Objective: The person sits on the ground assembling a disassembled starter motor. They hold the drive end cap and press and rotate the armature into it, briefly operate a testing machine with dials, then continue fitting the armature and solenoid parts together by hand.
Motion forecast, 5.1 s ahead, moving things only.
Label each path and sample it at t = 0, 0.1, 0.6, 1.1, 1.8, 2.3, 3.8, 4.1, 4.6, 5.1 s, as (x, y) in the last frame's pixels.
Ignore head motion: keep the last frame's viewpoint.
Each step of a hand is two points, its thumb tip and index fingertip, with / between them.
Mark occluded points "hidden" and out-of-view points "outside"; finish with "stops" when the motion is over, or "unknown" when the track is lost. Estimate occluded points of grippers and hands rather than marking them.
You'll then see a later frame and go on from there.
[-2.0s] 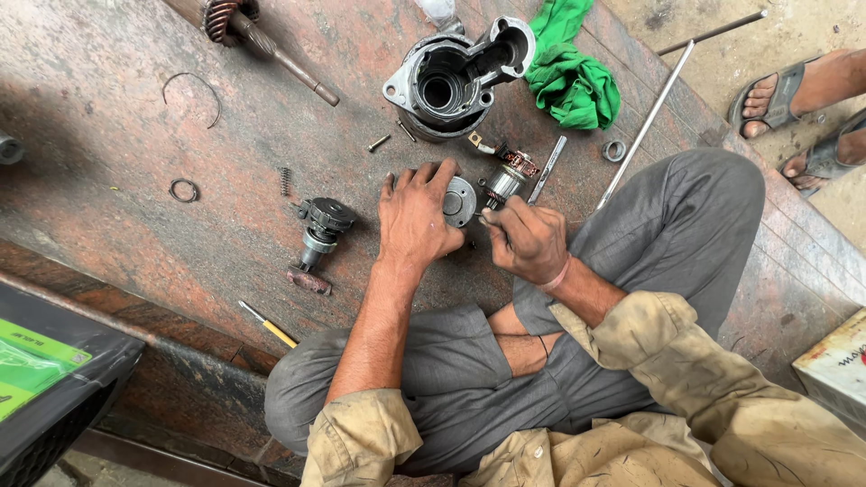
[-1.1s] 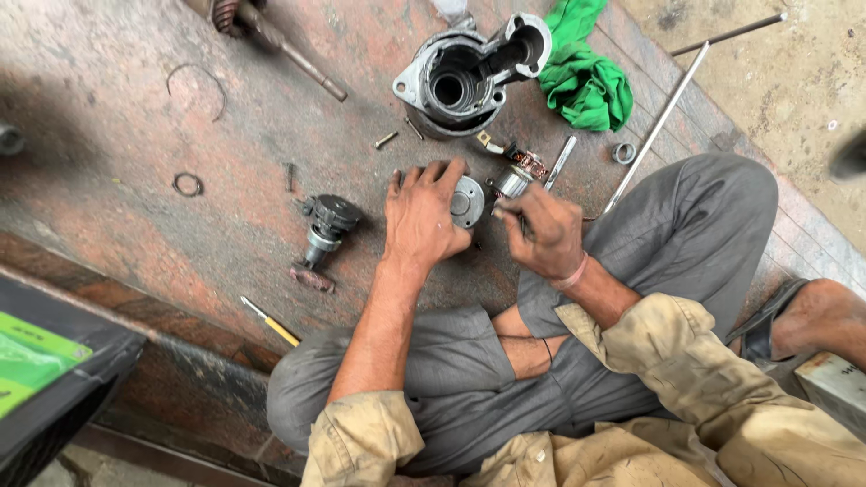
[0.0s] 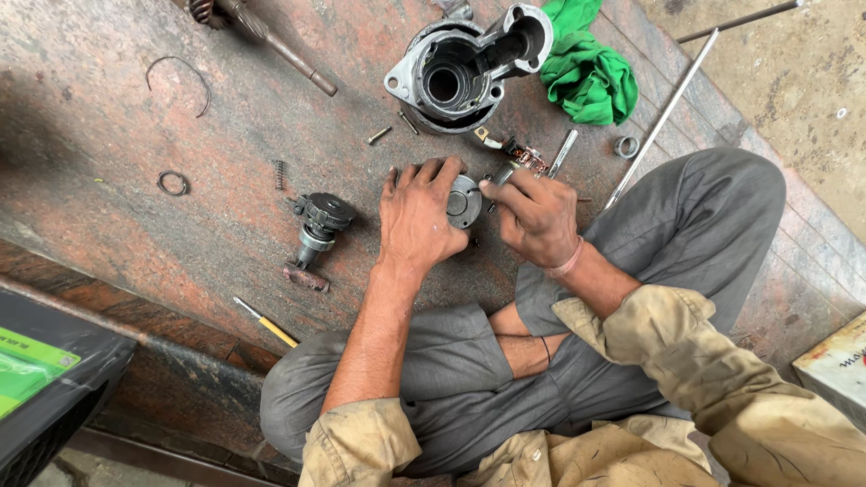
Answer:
thin orange hacksaw blade: (529, 193) (528, 194) (526, 198) (527, 205) (525, 189) (529, 206) hidden (529, 203) (524, 196) (526, 214)
right hand: (505, 209)/(486, 196) (503, 219)/(482, 204) (498, 207)/(485, 196) (501, 209)/(484, 200) (492, 193)/(482, 185) (502, 213)/(483, 200) (498, 208)/(489, 199) (505, 195)/(504, 187) (495, 194)/(499, 183) (498, 204)/(497, 205)

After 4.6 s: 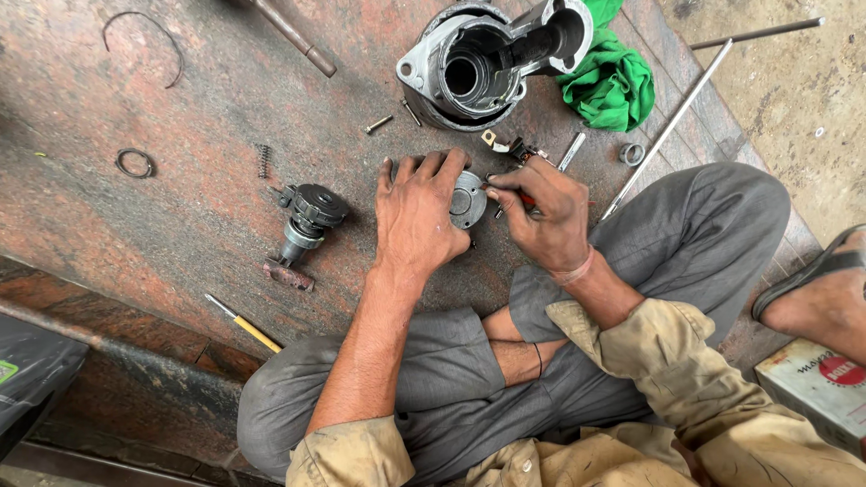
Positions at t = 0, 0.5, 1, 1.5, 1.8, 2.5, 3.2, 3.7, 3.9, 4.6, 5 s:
thin orange hacksaw blade: (525, 199) (525, 217) (525, 213) (522, 224) (529, 214) (532, 211) (521, 239) (536, 228) (530, 215) (527, 231) (522, 237)
right hand: (494, 194)/(500, 183) (496, 205)/(496, 206) (492, 202)/(494, 192) (496, 219)/(494, 211) (502, 205)/(501, 201) (504, 202)/(508, 196) (496, 217)/(495, 213) (509, 217)/(511, 209) (509, 211)/(505, 203) (505, 217)/(501, 214) (501, 217)/(498, 212)

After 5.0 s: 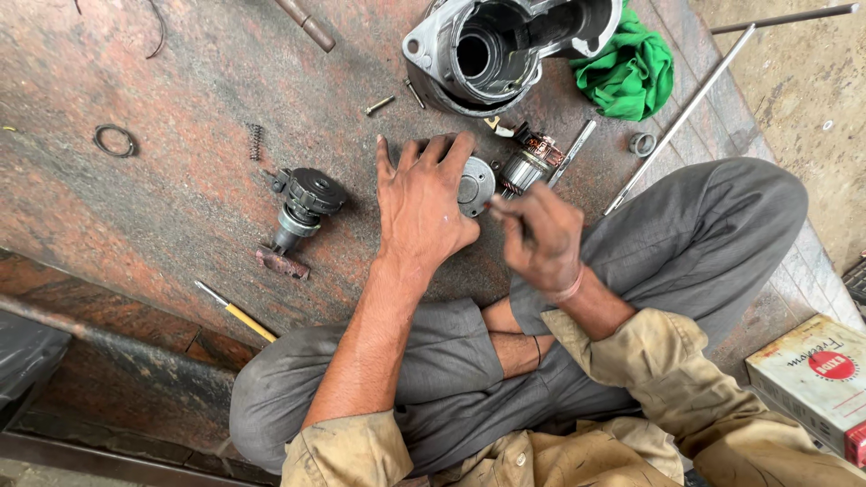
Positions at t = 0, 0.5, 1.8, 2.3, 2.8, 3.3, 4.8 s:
thin orange hacksaw blade: (525, 227) (530, 219) (520, 182) (540, 158) (540, 160) (542, 158) (539, 169)
left hand: (456, 211)/(466, 143) (457, 211)/(465, 142) (447, 205)/(450, 139) (442, 205)/(447, 128) (442, 205)/(446, 129) (438, 209)/(440, 124) (436, 202)/(441, 128)
right hand: (504, 206)/(501, 201) (508, 202)/(506, 195) (493, 168)/(494, 163) (499, 178)/(489, 166) (508, 154)/(503, 142) (503, 173)/(486, 167) (514, 195)/(481, 184)

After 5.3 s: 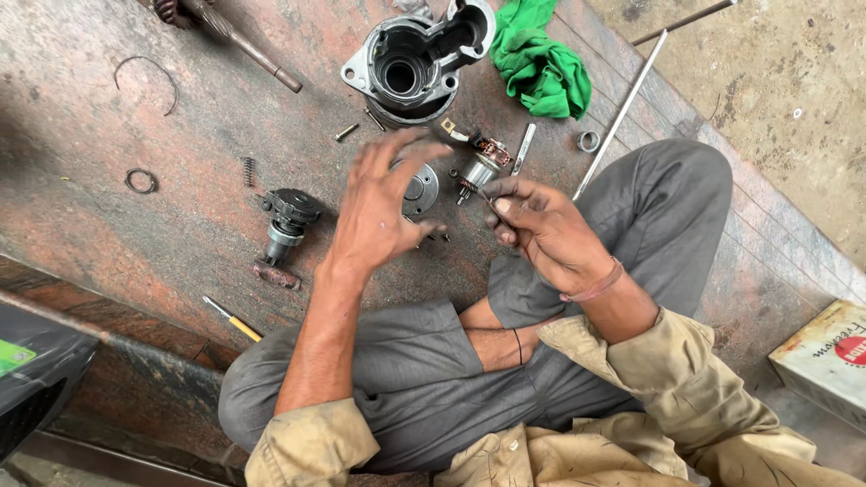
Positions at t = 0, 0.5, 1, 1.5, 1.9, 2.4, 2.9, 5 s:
thin orange hacksaw blade: (513, 229) (516, 282) (523, 279) (531, 270) (527, 265) (521, 263) (512, 244) hidden
left hand: (440, 228)/(440, 150) (481, 250)/(487, 223) (399, 159)/(384, 151) (390, 201)/(390, 117) (412, 211)/(404, 133) (426, 213)/(388, 140) (416, 214)/(405, 145) unknown
right hand: (502, 206)/(488, 195) (493, 242)/(474, 233) (510, 246)/(491, 231) (525, 231)/(517, 230) (521, 225)/(515, 230) (514, 223)/(508, 226) (502, 219)/(492, 221) (424, 138)/(414, 93)

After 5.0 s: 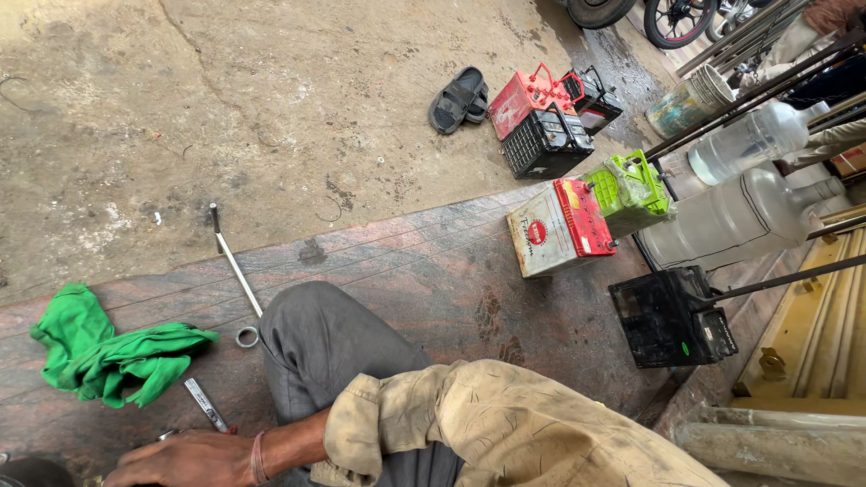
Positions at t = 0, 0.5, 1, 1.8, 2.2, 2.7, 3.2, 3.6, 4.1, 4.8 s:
thin orange hacksaw blade: hidden hidden outside outside outside outside outside outside (139, 486) (199, 472)
right hand: outside outside outside outside/(145, 483) outside outside outside outside outside (207, 473)/(192, 471)

